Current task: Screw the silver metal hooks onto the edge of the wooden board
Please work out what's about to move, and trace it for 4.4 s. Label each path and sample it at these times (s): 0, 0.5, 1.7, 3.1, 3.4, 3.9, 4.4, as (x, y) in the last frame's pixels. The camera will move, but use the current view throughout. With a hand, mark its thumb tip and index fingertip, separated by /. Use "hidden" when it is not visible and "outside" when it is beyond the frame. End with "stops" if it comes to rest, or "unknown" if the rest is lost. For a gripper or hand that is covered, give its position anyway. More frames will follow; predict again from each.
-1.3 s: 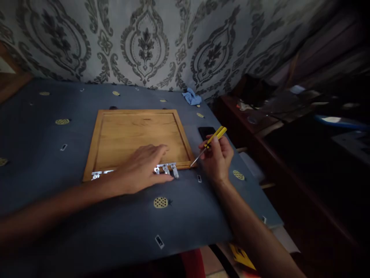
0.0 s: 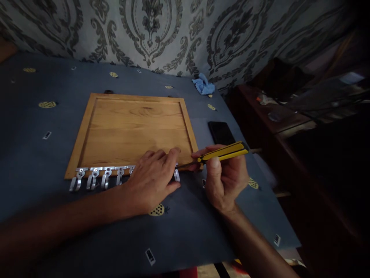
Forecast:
yellow and black screwdriver: (215, 155) (208, 149) (204, 152) (200, 154) (197, 155) (202, 156) (197, 152)
left hand: (176, 182)/(179, 155) (176, 182)/(179, 156) (176, 182)/(178, 159) (156, 147)/(161, 141) (167, 167)/(165, 169) outside outside
right hand: (207, 158)/(207, 149) (192, 152)/(195, 145) (193, 156)/(191, 151) (198, 152)/(192, 137) (190, 150)/(194, 151) (198, 152)/(196, 148) (204, 155)/(194, 136)

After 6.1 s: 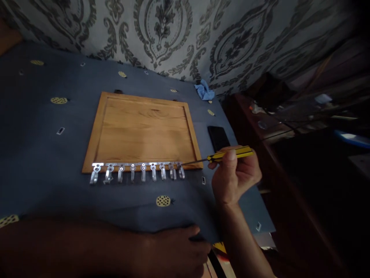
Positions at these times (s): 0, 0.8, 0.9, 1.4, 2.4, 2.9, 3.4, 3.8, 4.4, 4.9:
yellow and black screwdriver: (220, 157) (214, 156) (214, 157) (212, 158) (211, 154) (220, 154) (216, 155) (217, 154) (211, 155) (226, 162)
left hand: (198, 270)/(189, 263) (197, 275)/(189, 268) (196, 275)/(188, 268) (197, 273)/(190, 268) (196, 276)/(188, 270) (189, 177)/(190, 164) (181, 193)/(185, 170) (181, 184)/(179, 156) (184, 180)/(184, 156) (181, 178)/(183, 158)
right hand: (230, 148)/(224, 153) (215, 151)/(214, 157) (215, 151)/(214, 156) (212, 152)/(212, 159) (206, 151)/(206, 152) (219, 149)/(217, 151) (212, 151)/(211, 151) (217, 148)/(213, 150) (206, 153)/(204, 153) (223, 156)/(217, 157)

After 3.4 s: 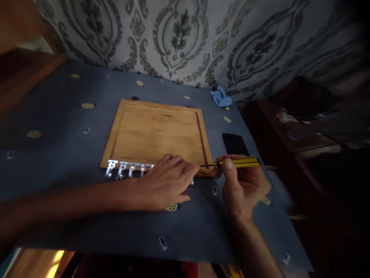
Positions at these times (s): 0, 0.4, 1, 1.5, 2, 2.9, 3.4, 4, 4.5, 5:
yellow and black screwdriver: (227, 163) (227, 162) (222, 163) (237, 170) (229, 168) (224, 159) (225, 164) (228, 164) (223, 162) (225, 164)
left hand: (187, 199)/(193, 175) (188, 189)/(188, 161) (192, 187)/(193, 162) (189, 185)/(192, 164) (188, 184)/(192, 162) (189, 184)/(192, 164) (188, 188)/(191, 164) stops
right hand: (222, 158)/(222, 159) (228, 155)/(224, 157) (215, 160)/(214, 160) (233, 164)/(228, 165) (224, 164)/(220, 164) (214, 159)/(214, 153) (214, 162)/(218, 163) (219, 161)/(218, 163) (212, 164)/(214, 160) (204, 165)/(210, 172)

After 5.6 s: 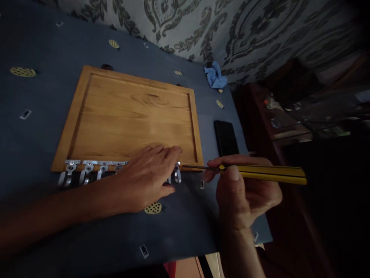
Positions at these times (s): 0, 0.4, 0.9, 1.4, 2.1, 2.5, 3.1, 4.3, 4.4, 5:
yellow and black screwdriver: (246, 171) (227, 168) (224, 163) (223, 163) (223, 164) (229, 159) (226, 168) (215, 166) (214, 164) (214, 163)
left hand: (171, 186)/(178, 164) (172, 186)/(180, 162) (171, 186)/(178, 165) (227, 169)/(224, 161) (217, 171)/(225, 169) (208, 163)/(219, 166) (216, 173)/(222, 179) (170, 184)/(179, 161) stops
right hand: (229, 164)/(224, 162) (208, 165)/(206, 163) (201, 161)/(202, 167) (194, 162)/(201, 165) (175, 179)/(179, 187) (176, 179)/(178, 188) (195, 174)/(214, 152) (197, 163)/(204, 162) (196, 161)/(204, 157) (194, 162)/(194, 160)

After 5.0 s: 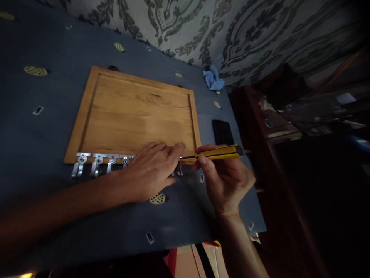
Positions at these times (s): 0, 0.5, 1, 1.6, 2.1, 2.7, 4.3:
yellow and black screwdriver: (214, 154) (224, 158) (224, 156) (221, 156) (221, 155) (220, 158) (219, 163)
right hand: (197, 154)/(197, 152) (216, 155)/(209, 154) (216, 154)/(210, 153) (205, 150)/(209, 154) (203, 156)/(204, 153) (200, 160)/(200, 155) (205, 160)/(206, 157)

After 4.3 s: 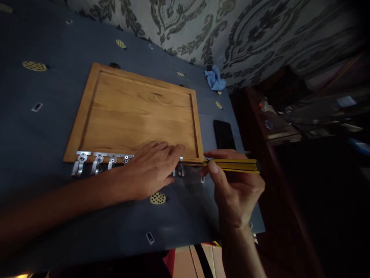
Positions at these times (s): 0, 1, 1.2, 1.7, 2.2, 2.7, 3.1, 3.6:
yellow and black screwdriver: (223, 164) (257, 167) (267, 168) (229, 162) (224, 160) stops

